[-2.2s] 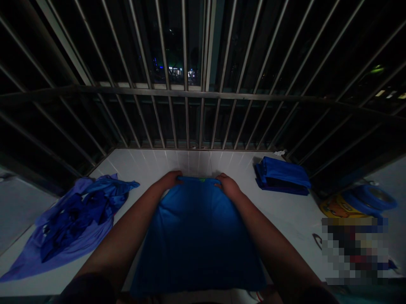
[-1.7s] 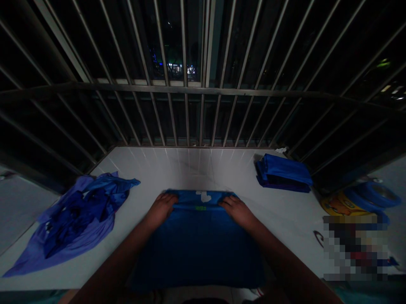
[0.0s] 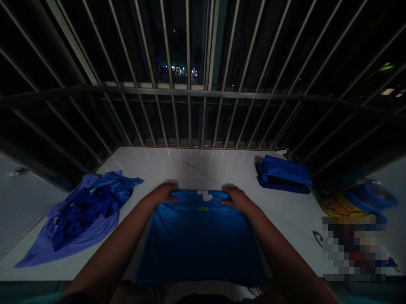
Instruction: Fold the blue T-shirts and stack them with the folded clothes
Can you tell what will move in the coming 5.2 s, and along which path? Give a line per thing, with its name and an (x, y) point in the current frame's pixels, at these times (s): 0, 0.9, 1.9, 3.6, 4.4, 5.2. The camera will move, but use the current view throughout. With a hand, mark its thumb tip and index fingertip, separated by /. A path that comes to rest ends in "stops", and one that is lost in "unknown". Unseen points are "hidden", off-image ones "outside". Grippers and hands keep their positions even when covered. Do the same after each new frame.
light blue T-shirt with white print: (200, 235) (202, 240) (205, 239) (204, 226) (201, 231) (202, 232)
left hand: (179, 200)/(177, 194) (156, 231)/(168, 228) (159, 221)/(160, 214) unknown
right hand: (222, 202)/(221, 192) (244, 230)/(231, 224) (242, 229)/(238, 226) (227, 202)/(224, 193) (242, 245)/(233, 240) (215, 228)/(216, 209)

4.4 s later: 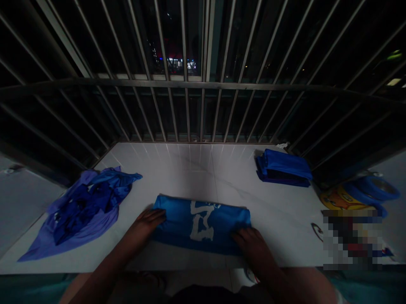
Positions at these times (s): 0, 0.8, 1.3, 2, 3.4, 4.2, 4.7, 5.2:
light blue T-shirt with white print: (200, 225) (201, 226) (202, 228) (203, 197) (205, 214) (204, 215) (206, 221) (208, 221)
left hand: (153, 223)/(167, 218) (184, 215)/(186, 199) (168, 218)/(170, 204) (158, 208)/(167, 204) (151, 230)/(161, 229) (158, 212)/(155, 218) (154, 237)/(151, 243) (178, 218)/(181, 208)
right hand: (240, 237)/(232, 233) (214, 222)/(215, 203) (229, 221)/(228, 207) (244, 209)/(236, 204) (254, 232)/(243, 227) (252, 220)/(247, 218) (261, 241)/(253, 234) (254, 225)/(263, 224)

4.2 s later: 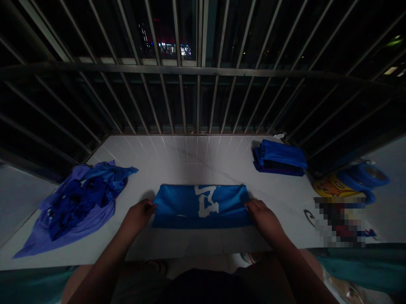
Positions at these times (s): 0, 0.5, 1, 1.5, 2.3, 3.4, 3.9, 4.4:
left hand: (156, 205)/(152, 210) (153, 228)/(150, 233) (176, 210)/(179, 199) (173, 209)/(175, 195) (164, 208)/(156, 194) unknown
right hand: (249, 209)/(244, 207) (257, 227)/(249, 222) (250, 213)/(259, 212) (260, 227)/(260, 226) (241, 206)/(253, 199) (171, 227)/(169, 222) (197, 258)/(203, 252) (223, 199)/(224, 194)

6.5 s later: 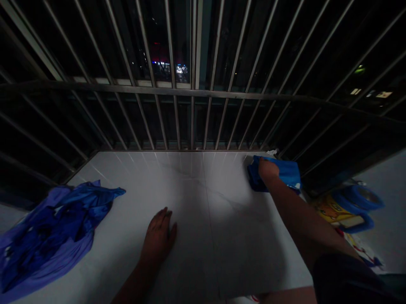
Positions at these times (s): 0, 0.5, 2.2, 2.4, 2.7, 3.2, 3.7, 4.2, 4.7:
royal blue Yantai Marathon T-shirt: (56, 230) (56, 230) (56, 230) (56, 230) (56, 230) (56, 230) (56, 230) (73, 225) (202, 262)
left hand: (174, 223)/(171, 212) (174, 223)/(171, 212) (174, 223)/(171, 212) (174, 223)/(172, 212) (174, 223)/(172, 212) (174, 223)/(173, 211) (109, 217)/(104, 211) (129, 222)/(127, 232) unknown
right hand: (261, 165)/(261, 161) (262, 168)/(262, 163) (292, 163)/(296, 164) (269, 166)/(274, 161) (280, 164)/(285, 163) (267, 174)/(272, 161) (223, 245)/(219, 228) (222, 243)/(223, 227) (216, 259)/(207, 249)

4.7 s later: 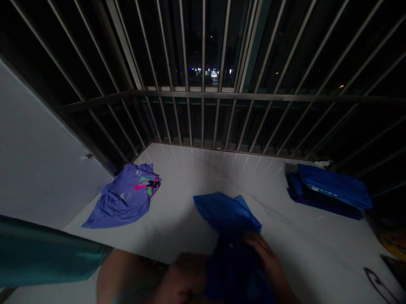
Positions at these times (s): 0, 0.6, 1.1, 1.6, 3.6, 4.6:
royal blue Yantai Marathon T-shirt: (233, 249) (220, 234) (218, 230) (221, 236) (231, 242) (222, 209)
right hand: (247, 252)/(238, 241) (253, 220)/(248, 216) (230, 207)/(232, 194) (246, 210)/(244, 212) (332, 187)/(328, 190) (238, 247)/(234, 248)

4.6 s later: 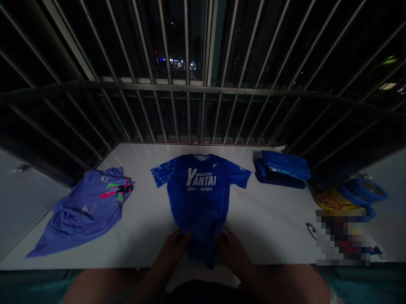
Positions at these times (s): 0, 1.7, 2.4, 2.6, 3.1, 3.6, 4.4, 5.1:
royal blue Yantai Marathon T-shirt: (200, 201) hidden (201, 216) (200, 218) (203, 218) stops

